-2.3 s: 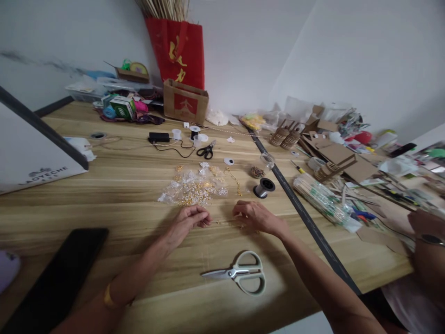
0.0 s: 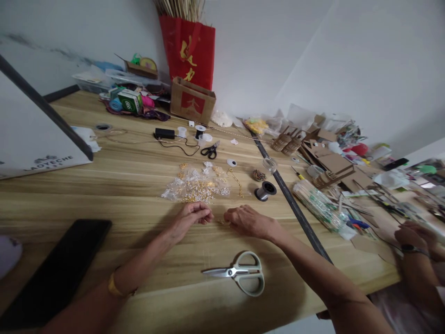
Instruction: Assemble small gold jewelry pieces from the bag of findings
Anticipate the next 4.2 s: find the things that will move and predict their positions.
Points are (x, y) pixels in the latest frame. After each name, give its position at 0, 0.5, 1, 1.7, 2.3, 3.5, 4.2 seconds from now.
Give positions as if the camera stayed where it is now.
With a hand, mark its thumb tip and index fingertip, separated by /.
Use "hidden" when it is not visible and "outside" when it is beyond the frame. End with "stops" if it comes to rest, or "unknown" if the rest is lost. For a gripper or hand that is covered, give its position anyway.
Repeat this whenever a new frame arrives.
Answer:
thin wire strand with gold beads: (221, 222) (224, 222) (238, 224) (236, 220) (235, 224) (232, 224) (216, 223)
left hand: (211, 212)/(211, 214) (215, 214)/(214, 217) (222, 212)/(220, 214) (229, 214)/(225, 214) (228, 219)/(223, 218) (224, 216)/(218, 216) (220, 220)/(214, 220)
right hand: (233, 222)/(231, 225) (236, 219)/(239, 225) (238, 214)/(236, 215) (242, 209)/(238, 211) (237, 207)/(236, 210) (242, 203)/(238, 196) (218, 219)/(216, 219)

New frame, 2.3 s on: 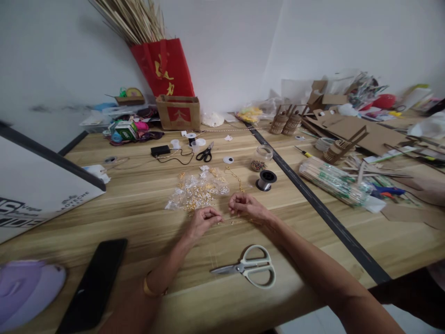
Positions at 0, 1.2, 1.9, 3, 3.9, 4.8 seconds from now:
thin wire strand with gold beads: (232, 222) (229, 222) (214, 224) (212, 221) (213, 225) (215, 228)
left hand: (224, 218)/(220, 218) (219, 217)/(215, 217) (215, 221)/(212, 222) (210, 218)/(209, 219) (212, 221)/(210, 223) (217, 226)/(216, 229)
right hand: (229, 205)/(231, 208) (234, 200)/(230, 194) (215, 220)/(214, 221) (216, 223)/(215, 225) stops

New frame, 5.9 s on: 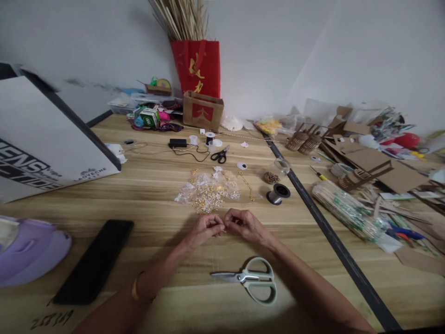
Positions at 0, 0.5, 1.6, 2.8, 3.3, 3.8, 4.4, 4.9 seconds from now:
thin wire strand with gold beads: (225, 230) (230, 230) (232, 228) (237, 227) (236, 229) (234, 230) (218, 231) (217, 229)
left hand: (227, 227)/(222, 229) (228, 231)/(224, 233) (220, 224)/(219, 226) (222, 224)/(220, 225) (220, 229)/(219, 230) (217, 231)/(217, 232) stops
right hand: (226, 224)/(227, 227) (227, 222)/(228, 224) (257, 232)/(256, 233) (266, 233)/(260, 233) (265, 230)/(260, 231) (256, 223)/(251, 223) (220, 226)/(215, 228) (219, 229)/(214, 226)

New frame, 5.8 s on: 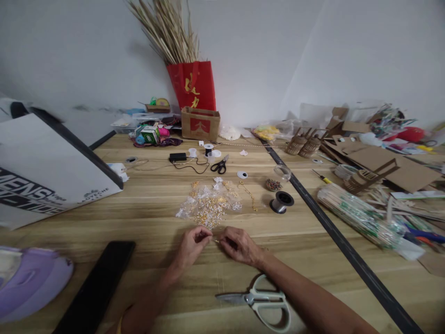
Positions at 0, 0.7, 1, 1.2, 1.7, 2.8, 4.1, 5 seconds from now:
left hand: (212, 237)/(212, 237) (212, 236)/(212, 236) (215, 239)/(215, 242) (215, 240)/(216, 242) (194, 245)/(197, 247) (210, 237)/(212, 238) (222, 235)/(219, 236) (221, 235)/(219, 238)
right hand: (223, 241)/(221, 244) (222, 242)/(220, 242) (220, 246)/(218, 245) (220, 244)/(218, 246) (221, 244)/(220, 247) (225, 232)/(226, 236) (222, 238)/(222, 240) (223, 239)/(222, 241)

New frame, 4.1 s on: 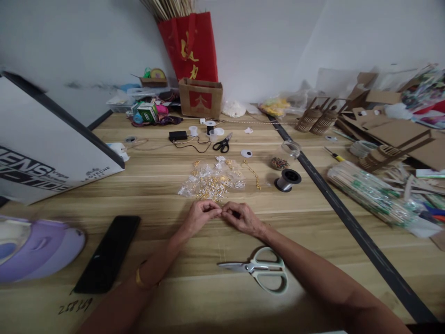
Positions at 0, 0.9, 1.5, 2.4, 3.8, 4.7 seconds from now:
left hand: (223, 212)/(220, 213) (222, 212)/(220, 215) (217, 214)/(215, 216) (216, 215)/(212, 217) (223, 221)/(221, 222) (224, 223)/(220, 223)

